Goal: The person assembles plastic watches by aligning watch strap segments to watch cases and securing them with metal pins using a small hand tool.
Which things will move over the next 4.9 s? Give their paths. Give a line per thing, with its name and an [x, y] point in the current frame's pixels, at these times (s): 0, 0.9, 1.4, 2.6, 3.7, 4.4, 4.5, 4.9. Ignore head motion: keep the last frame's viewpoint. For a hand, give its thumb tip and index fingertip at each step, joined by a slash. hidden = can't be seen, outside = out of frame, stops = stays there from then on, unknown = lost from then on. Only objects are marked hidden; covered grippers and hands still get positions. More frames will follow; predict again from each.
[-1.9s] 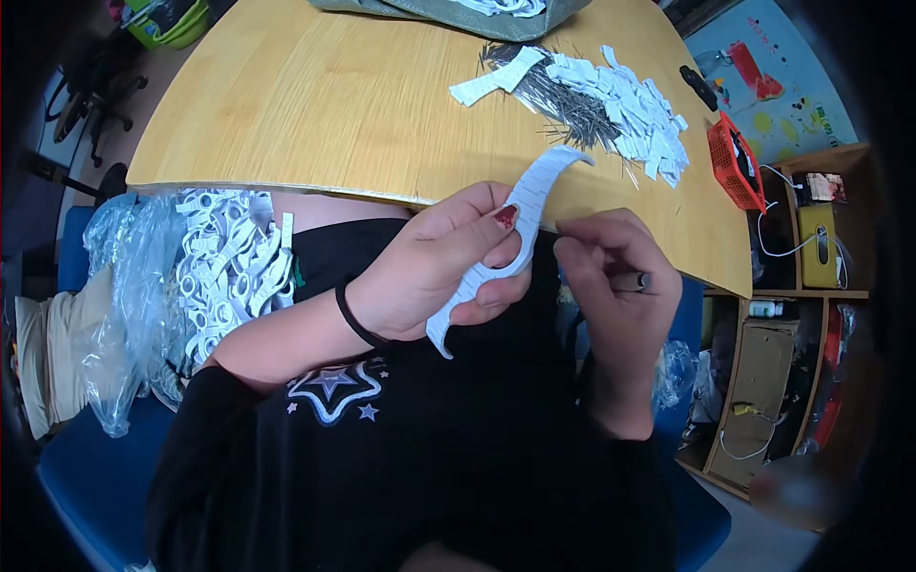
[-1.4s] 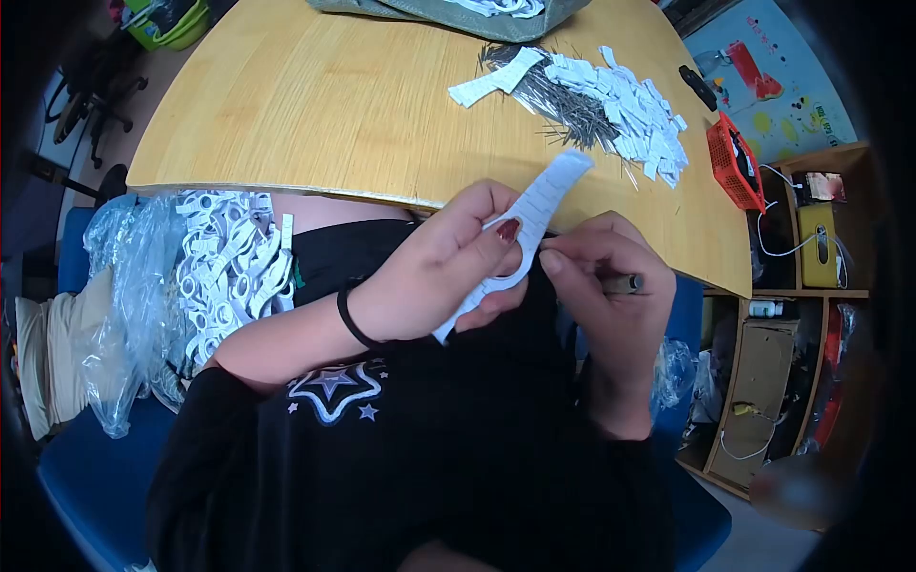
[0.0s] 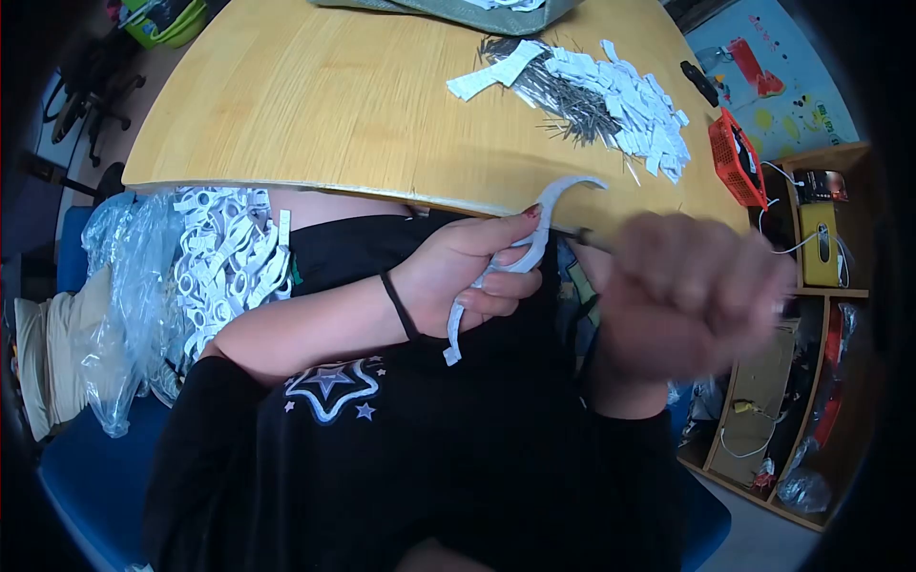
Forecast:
white plastic watch case: hidden hidden [549, 185] [511, 261] [509, 253] [517, 247] [512, 250] [514, 281]
white watch strap segment: [518, 60] [518, 42] [668, 165] [570, 209] [559, 177] [575, 196] [566, 185] [577, 197]
small metal hand tool: [595, 239] [633, 245] [647, 248] hidden [624, 285] [618, 285] [622, 290] [631, 246]
thin metal pin: hidden hidden hidden hidden [550, 231] [548, 251] [553, 241] hidden
left hand: [526, 208]/[518, 249] outside [549, 127]/[575, 145] [523, 236]/[525, 243] [512, 210]/[549, 209] [518, 238]/[532, 222] [523, 235]/[536, 221] [525, 229]/[545, 253]
right hand: [794, 267]/[719, 310] [539, 51]/[535, 36] [718, 159]/[691, 182] [618, 194]/[631, 178] [547, 249]/[553, 228] [539, 256]/[552, 247] [546, 261]/[562, 257] [611, 234]/[609, 260]

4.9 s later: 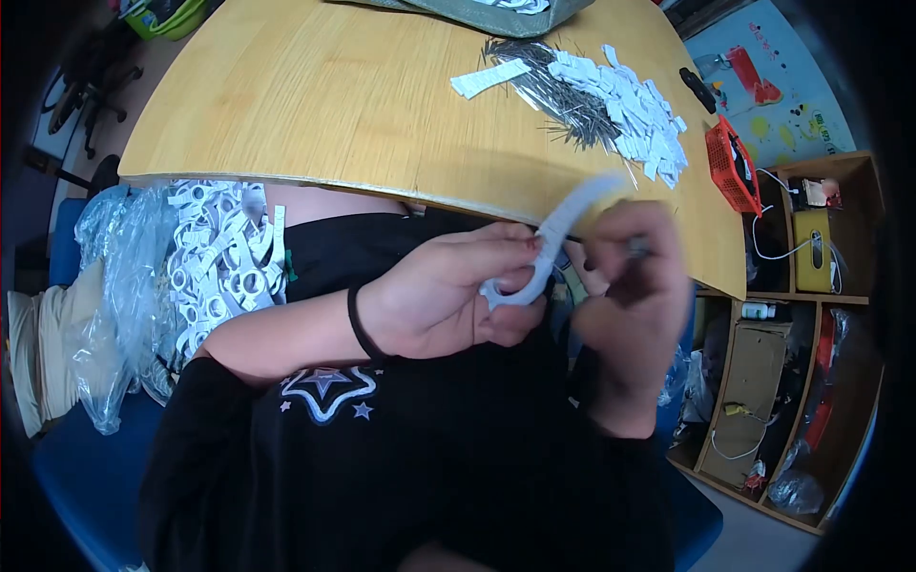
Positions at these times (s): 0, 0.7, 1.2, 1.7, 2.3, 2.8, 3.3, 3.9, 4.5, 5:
white plastic watch case: [517, 282] [509, 312] [406, 239] [478, 250] [480, 244] [472, 252] [463, 252] [425, 212] [466, 236] [468, 242]
white watch strap segment: [581, 200] [559, 309] [351, 322] [423, 317] hidden hidden hidden [402, 285] [409, 312] [415, 311]
white watch strap segment: [488, 77] [488, 77] [477, 146] [489, 164] [546, 204] [547, 190] [520, 181] [449, 123] [509, 146] [514, 155]
small metal hand tool: [634, 249] [646, 188] [621, 228] [597, 262] [585, 264] [585, 246] [599, 206] [607, 232] [615, 264] [605, 275]
left hand: [528, 230]/[548, 255] [513, 318]/[530, 290] [431, 201]/[446, 217] [511, 209]/[521, 219] [488, 220]/[494, 225] [469, 219]/[485, 216] [468, 219]/[470, 229] [412, 162]/[436, 180] [466, 185]/[492, 206] [471, 199]/[493, 214]
right hand: [616, 237]/[612, 263] [766, 169]/[710, 202] [467, 230]/[488, 187] [524, 247]/[553, 231] [515, 269]/[525, 252] [490, 225]/[527, 225] [527, 205]/[535, 200] [524, 139]/[529, 123] [529, 239]/[545, 227] [523, 243]/[537, 242]

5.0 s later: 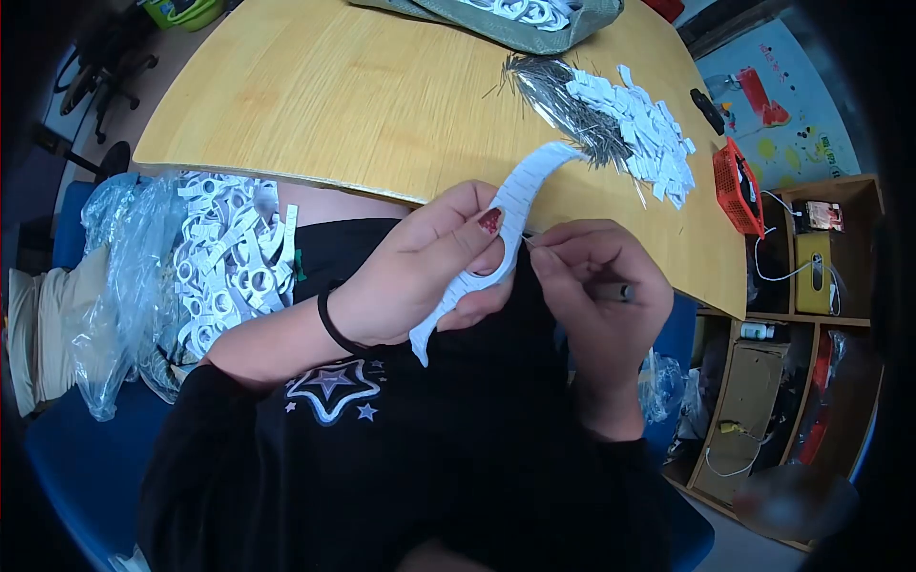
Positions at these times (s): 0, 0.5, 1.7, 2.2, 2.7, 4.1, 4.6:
white plastic watch case: [488, 255] [514, 287] hidden hidden hidden hidden hidden
white watch strap segment: [434, 317] [448, 336] hidden hidden hidden hidden hidden
white watch strap segment: [532, 172] [576, 207] hidden hidden hidden hidden hidden
white watch strap segment: hidden hidden hidden [678, 200] [685, 195] [587, 227] [586, 228]
small metal hand tool: [614, 292] [601, 280] hidden hidden hidden [635, 284] [626, 300]
left hand: [493, 213]/[512, 229] [532, 237]/[513, 281] [424, 108]/[402, 116] [458, 2]/[454, 2] outside [539, 279]/[545, 269] [525, 273]/[536, 266]
right hand: [538, 258]/[552, 257] [658, 269]/[655, 291] [682, 192]/[692, 192] [694, 205]/[702, 200] [705, 193]/[700, 207] [578, 247]/[577, 254] [567, 261]/[582, 267]

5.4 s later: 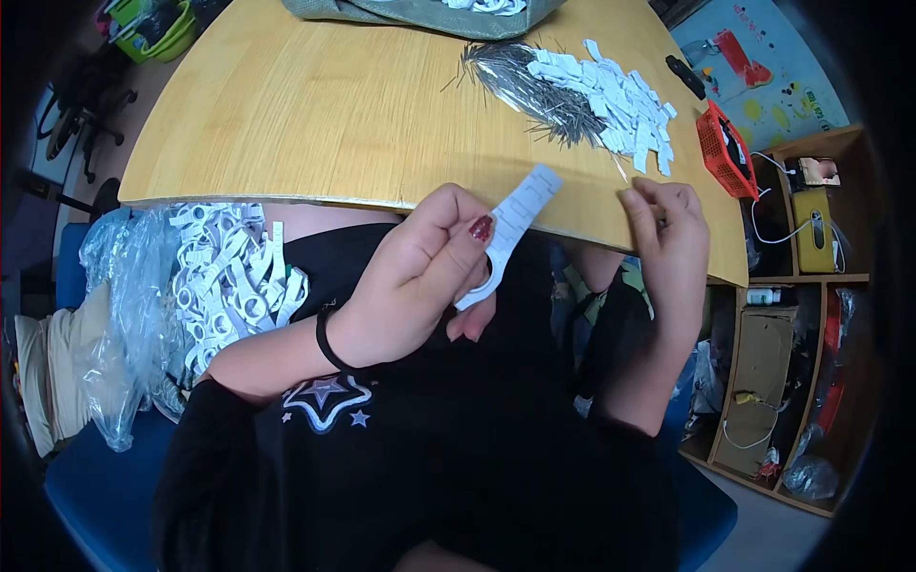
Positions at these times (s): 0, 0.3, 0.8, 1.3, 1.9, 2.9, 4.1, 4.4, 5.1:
white plastic watch case: [478, 269] [480, 269] [486, 264] [480, 266] [483, 255] [503, 270] [484, 250] [478, 229] [490, 266]
white watch strap segment: [524, 203] [525, 199] [529, 191] [531, 194] [525, 189] [544, 211] [448, 313] [448, 305] [453, 331]
white watch strap segment: hidden hidden hidden hidden hidden hidden [525, 260] [515, 238] [515, 219]
small metal hand tool: hidden hidden [633, 271] [611, 292] hidden [563, 224] [592, 254] [571, 265] hidden
thin metal pin: [621, 169] [607, 182] [576, 210] [532, 249] [524, 245] hidden hidden hidden hidden
left hand: [480, 227]/[488, 243] [479, 223]/[495, 240] [492, 226]/[497, 245] [487, 228]/[536, 208] [489, 229]/[508, 226] [511, 231]/[514, 253] [512, 224]/[525, 237] [503, 207]/[509, 209] [498, 241]/[501, 248]
right hand: [635, 195]/[644, 188] [631, 195]/[637, 180] [591, 245]/[607, 241] [543, 251]/[565, 250] [526, 257]/[549, 261] [700, 168]/[664, 226] [538, 254]/[537, 244] [514, 245]/[522, 224] [530, 253]/[550, 230]

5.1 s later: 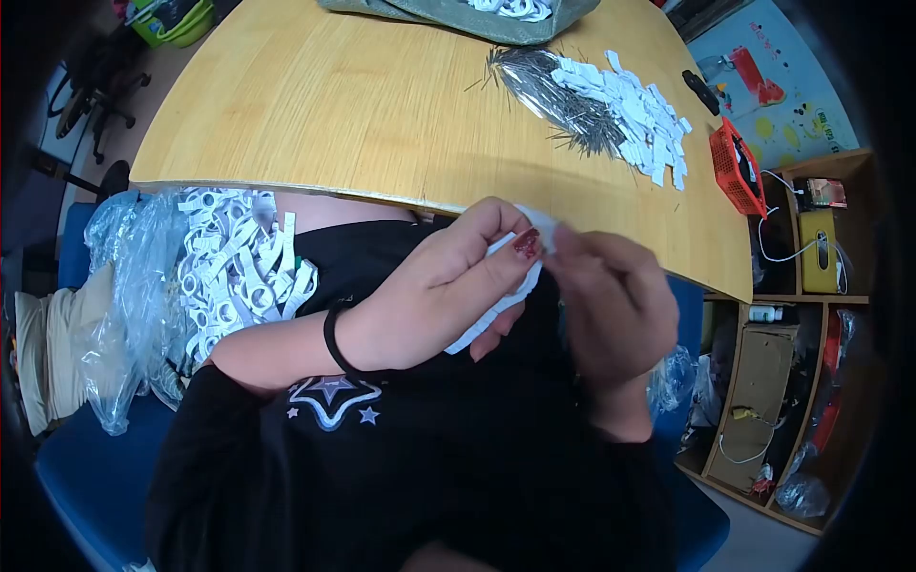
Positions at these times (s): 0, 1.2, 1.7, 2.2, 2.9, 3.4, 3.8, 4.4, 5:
white plastic watch case: [512, 269] [502, 274] [497, 255] [509, 262] [509, 266] [511, 275] [512, 269] [523, 258] [467, 287]
white watch strap segment: [472, 332] hidden [451, 324] [454, 327] [459, 329] [459, 339] [461, 334] [458, 331] [395, 314]
white watch strap segment: [538, 225] [562, 204] [533, 171] [551, 182] [552, 186] [568, 196] [560, 201] [570, 202] [545, 247]
small metal hand tool: hidden hidden hidden [635, 287] [616, 303] [608, 302] [596, 290] [574, 239] [657, 194]
thin metal pin: hidden hidden [538, 230] [557, 239] [546, 249] hidden hidden hidden hidden
left hand: [522, 245]/[523, 252] [514, 246]/[525, 251] [498, 211]/[522, 219] [513, 225]/[533, 237] [518, 232]/[525, 238] [525, 258]/[527, 254] [525, 250]/[534, 246] [536, 219]/[520, 259] [493, 250]/[477, 291]
right hand: [550, 258]/[571, 237] [553, 271]/[563, 251] [543, 243]/[554, 219] [572, 250]/[587, 242] [553, 255]/[575, 268] [548, 267]/[565, 284] [539, 260]/[555, 275] [768, 261]/[696, 315] [737, 152]/[704, 184]

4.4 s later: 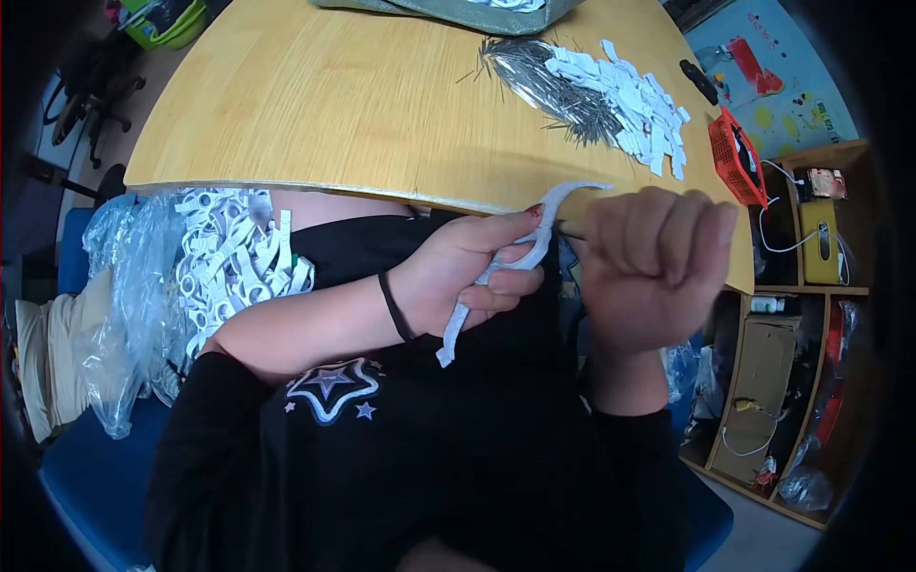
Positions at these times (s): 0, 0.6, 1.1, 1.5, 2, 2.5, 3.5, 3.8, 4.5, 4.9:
white plastic watch case: [520, 250] [462, 281] hidden hidden hidden hidden hidden hidden hidden hidden
white watch strap segment: [454, 326] [388, 310] hidden hidden hidden hidden hidden hidden hidden hidden
white watch strap segment: [567, 192] [542, 239] hidden hidden hidden hidden hidden hidden hidden hidden
white plastic watch case: hidden hidden hidden hidden [526, 290] [506, 296] [517, 266] [512, 266] [523, 263] [514, 260]
white watch strap segment: hidden hidden [576, 66] [629, 89] [616, 212] [618, 228] [586, 213] [573, 195] [571, 180] [565, 178]
small metal hand tool: [570, 229] [655, 182] [657, 179] [658, 177] [678, 254] [705, 251] [614, 279] [625, 282] [653, 290] [635, 285]
thin metal pin: hidden hidden hidden hidden hidden hidden hidden hidden [583, 245] [562, 239]
left hand: [532, 211]/[516, 252] [488, 242]/[472, 285] [418, 4]/[397, 3] outside [543, 214]/[574, 287] [552, 238]/[553, 279] [530, 246]/[534, 248] [525, 232]/[523, 245] [531, 219]/[556, 231] [523, 216]/[540, 239]
right hand: [772, 251]/[699, 307] [738, 138]/[704, 172] [564, 74]/[577, 57] [648, 83]/[649, 77] [611, 211]/[631, 179] [660, 192]/[682, 190] [542, 270]/[555, 263] [638, 190]/[648, 175] [590, 255]/[607, 254] [568, 250]/[586, 253]

